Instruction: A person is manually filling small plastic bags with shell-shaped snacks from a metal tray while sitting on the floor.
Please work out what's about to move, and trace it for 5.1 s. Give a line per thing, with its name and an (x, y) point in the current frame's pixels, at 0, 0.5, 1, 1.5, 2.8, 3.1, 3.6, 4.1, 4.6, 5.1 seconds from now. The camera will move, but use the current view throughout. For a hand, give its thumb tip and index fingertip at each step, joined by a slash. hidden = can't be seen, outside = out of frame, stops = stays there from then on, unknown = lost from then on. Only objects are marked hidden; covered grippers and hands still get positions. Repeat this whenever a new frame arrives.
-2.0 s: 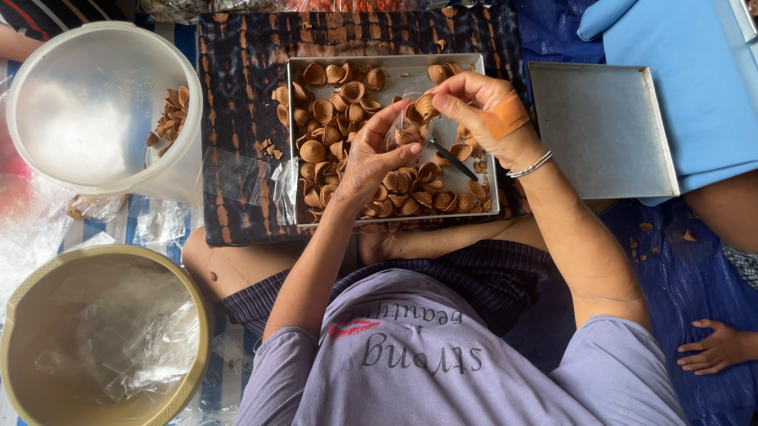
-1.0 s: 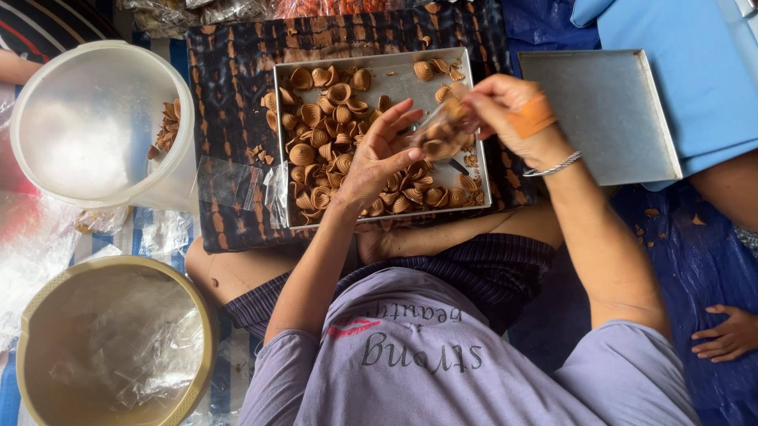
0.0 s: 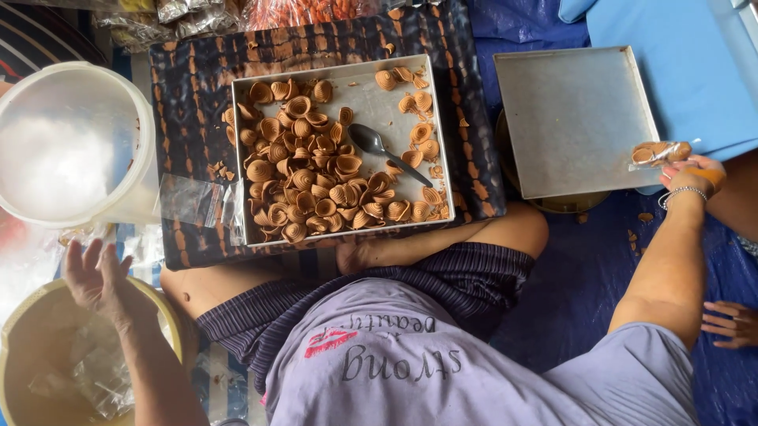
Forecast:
small clear plastic bag: hidden hidden hidden hidden (363, 147) (349, 155) (341, 154) (339, 155) (339, 155) (350, 167)
left hand: (110, 248)/(71, 241) (125, 299)/(129, 300) (204, 316)/(195, 308) (63, 282)/(47, 280) (351, 155)/(350, 151) (351, 156)/(326, 118) (335, 154)/(353, 133) (336, 159)/(348, 138) (334, 161)/(344, 137) (343, 171)/(334, 127)
right hand: (692, 166)/(682, 153) (697, 152)/(709, 147) (612, 120)/(624, 96) (509, 137)/(510, 121) (386, 155)/(394, 118) (382, 163)/(383, 168) (383, 186)/(376, 176) (373, 175)/(364, 154) (369, 178)/(355, 161) (379, 167)/(342, 168)

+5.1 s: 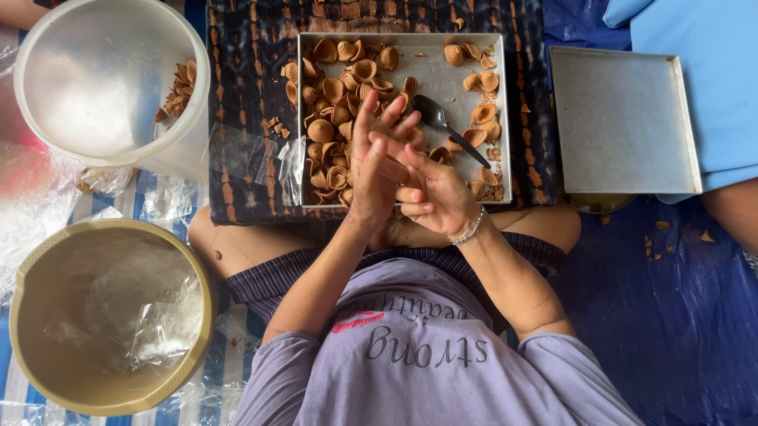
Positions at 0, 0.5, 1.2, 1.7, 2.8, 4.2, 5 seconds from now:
small clear plastic bag: (385, 136) (347, 120) (329, 115) (313, 116) (358, 111) (344, 106) (375, 100)
black plastic spoon: (444, 125) (443, 115) (424, 107) (399, 114) (383, 99) (406, 111) (420, 76)
left hand: (383, 138)/(372, 92) (315, 93)/(339, 75) (290, 94)/(308, 70) (275, 97)/(292, 70) (324, 89)/(349, 71) (318, 88)/(336, 67) (358, 94)/(379, 81)
right hand: (414, 140)/(375, 137) (454, 125)/(452, 113) (446, 114)/(434, 109) (418, 119)/(411, 112) (420, 90)/(405, 78) (439, 112)/(424, 110) (454, 71)/(436, 72)

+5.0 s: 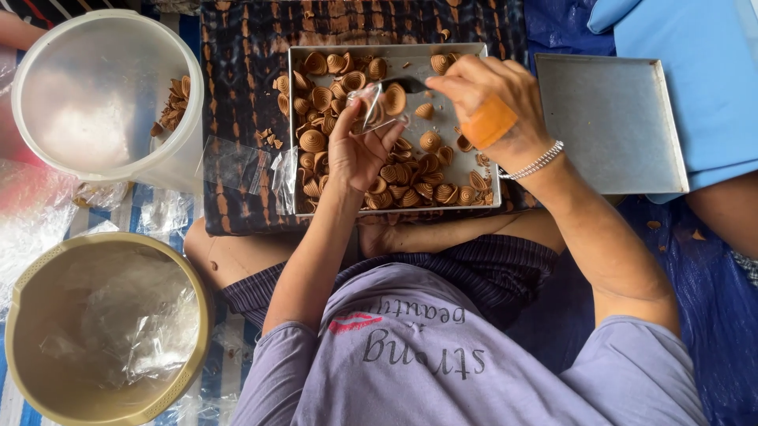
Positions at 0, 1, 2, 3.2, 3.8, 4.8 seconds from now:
small clear plastic bag: (372, 109) (377, 115) (394, 127) (337, 113) (336, 111) (363, 121)
black plastic spoon: (415, 85) (439, 118) hidden (429, 126) stops
left hand: (356, 103)/(375, 91) (362, 115)/(369, 85) (400, 135)/(392, 97) (334, 119)/(327, 88) (333, 116)/(326, 86) (354, 122)/(358, 94)
right hand: (446, 81)/(430, 81) (447, 103)/(436, 98) (417, 117)/(424, 122) (418, 100)/(410, 92) (415, 118)/(411, 121) (415, 111)/(389, 107)

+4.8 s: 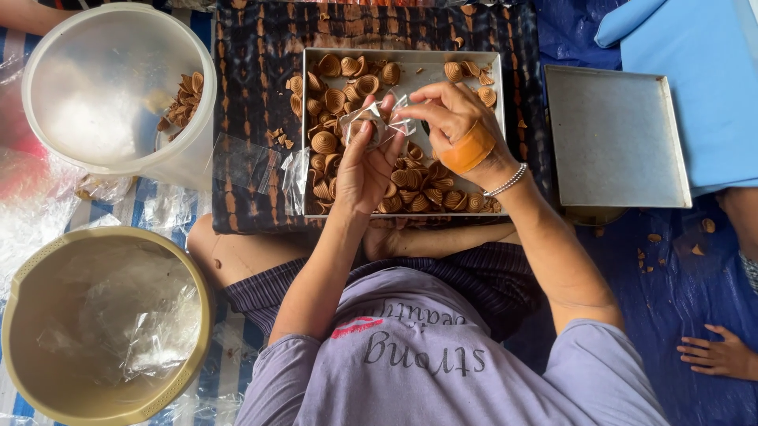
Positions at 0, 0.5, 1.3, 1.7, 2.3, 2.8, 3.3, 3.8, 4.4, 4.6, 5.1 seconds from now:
small clear plastic bag: (373, 123) (568, 147) (690, 160) (664, 154) (664, 154) (664, 154) (664, 154) hidden hidden hidden hidden
small clear plastic bag: hidden hidden hidden hidden hidden (338, 112) (343, 116) (259, 123) (232, 119) (246, 120) (244, 112)
small clear plastic bag: hidden hidden hidden hidden hidden hidden hidden (345, 86) (248, 94) stops
left hand: (365, 124)/(369, 96) (365, 145)/(383, 119) (196, 290)/(171, 289) (168, 301)/(148, 274) (137, 154)/(43, 118) (300, 116)/(265, 62) (305, 118)/(304, 107) (223, 115)/(218, 117) (192, 117)/(179, 111) (223, 119)/(212, 110) (221, 119)/(211, 114)
right hand: (427, 115)/(401, 110) (597, 131)/(591, 131) (660, 198)/(656, 192) (666, 207)/(668, 194) (491, 126)/(494, 118) (370, 129)/(364, 97) (387, 110)/(382, 102) (389, 81)/(379, 70) (273, 81)/(271, 59) (256, 126)/(249, 85) (257, 115)/(251, 92)

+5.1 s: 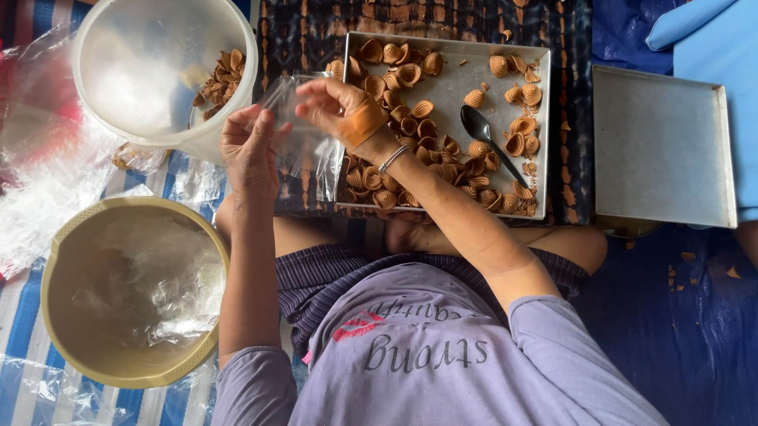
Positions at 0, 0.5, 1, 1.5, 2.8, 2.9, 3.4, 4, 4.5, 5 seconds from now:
small clear plastic bag: (288, 112) (267, 105) (313, 127) (348, 144) (364, 141) (364, 145) (358, 128) (382, 139) (360, 137) (360, 135)
left hand: (264, 118)/(255, 111) (253, 121)/(256, 113) (311, 134)/(301, 136) (361, 142)/(345, 141) (363, 141)/(369, 133) (370, 144)/(370, 133) (354, 113)/(353, 95) (359, 107)/(368, 88) (321, 105)/(333, 85) (321, 107)/(332, 85)
right hand: (301, 117)/(297, 94) (334, 68)/(327, 60) (334, 98)/(324, 85) (358, 132)/(356, 131) (367, 164)/(367, 142) (368, 168)/(370, 148) (389, 164)/(379, 148) (412, 139)/(371, 140) (498, 150)/(503, 143) (507, 141)/(499, 129)

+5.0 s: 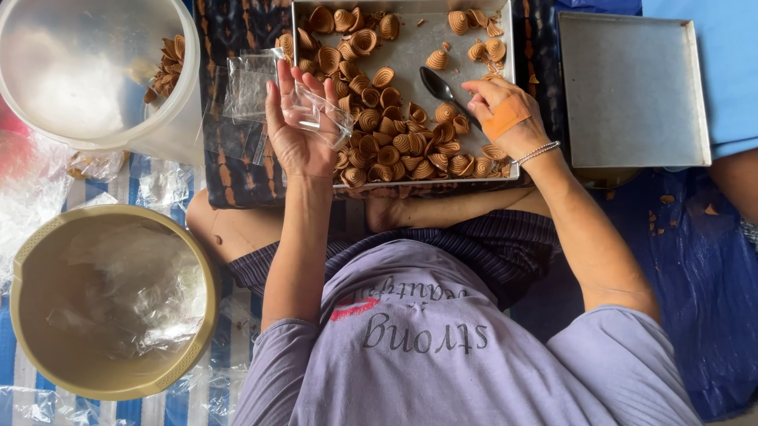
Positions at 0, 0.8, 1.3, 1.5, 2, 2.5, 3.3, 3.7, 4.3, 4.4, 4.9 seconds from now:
small clear plastic bag: (317, 112) (320, 98) (336, 108) (339, 111) (359, 113) (347, 108) (345, 118) (355, 111) (372, 103) (348, 93) (336, 96)
black plastic spoon: (448, 96) (492, 117) (433, 136) (431, 128) (408, 126) (455, 92) (423, 132) (411, 125) (406, 75) (438, 64) (400, 128)
left hand: (269, 86)/(278, 60) (275, 65)/(283, 39) (301, 75)/(306, 54) (304, 80)/(308, 58) (323, 86)/(334, 65) (310, 86)/(316, 65) (306, 97)/(310, 75) (325, 92)/(327, 66) (342, 85)/(350, 65) (315, 86)/(325, 60) (299, 91)/(302, 66)
right hand: (476, 101)/(467, 89) (519, 124)/(509, 119) (450, 144)/(440, 140) (458, 133)/(447, 126) (439, 127)/(426, 126) (491, 108)/(475, 95) (457, 143)/(439, 131) (452, 132)/(432, 122) (465, 82)/(437, 80) (484, 76)/(466, 67) (426, 135)/(411, 128)

